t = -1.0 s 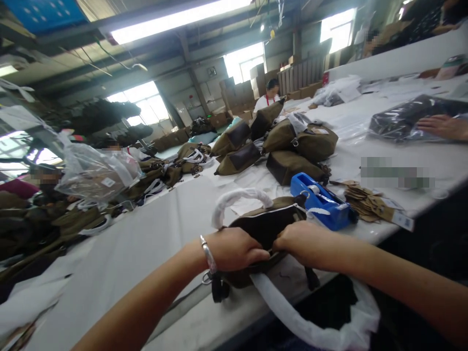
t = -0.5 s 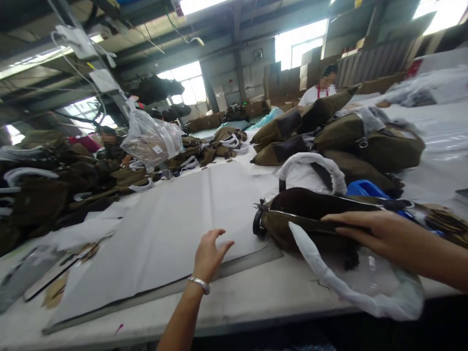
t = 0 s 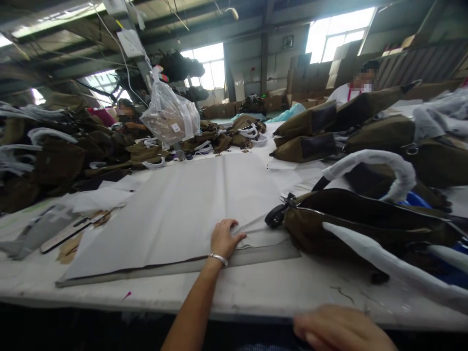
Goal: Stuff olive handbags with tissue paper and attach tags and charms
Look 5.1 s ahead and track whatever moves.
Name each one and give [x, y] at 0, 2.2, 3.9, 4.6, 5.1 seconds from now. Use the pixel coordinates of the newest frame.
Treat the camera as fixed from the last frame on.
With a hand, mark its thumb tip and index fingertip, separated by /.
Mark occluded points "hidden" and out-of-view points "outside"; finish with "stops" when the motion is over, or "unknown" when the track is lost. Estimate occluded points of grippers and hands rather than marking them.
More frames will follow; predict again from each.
white tissue paper: [190, 210] [211, 249] [184, 217] [203, 218] [202, 217]
left hand: [243, 235]/[237, 226] [152, 230]/[147, 234] [171, 231]/[168, 222] [201, 213]/[200, 211] [199, 213]/[200, 216]
right hand: [304, 322]/[295, 309] [260, 243]/[260, 233] [218, 300]/[223, 297] [260, 286]/[253, 279] [251, 230]/[253, 223]

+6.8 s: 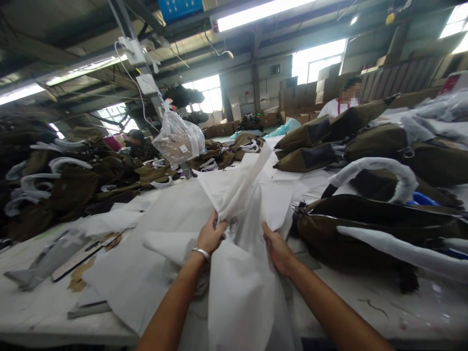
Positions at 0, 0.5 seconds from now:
white tissue paper: [234, 234] [264, 256]
left hand: [227, 221]/[222, 210] [190, 227]/[189, 226]
right hand: [261, 222]/[252, 226] [273, 239]/[275, 231]

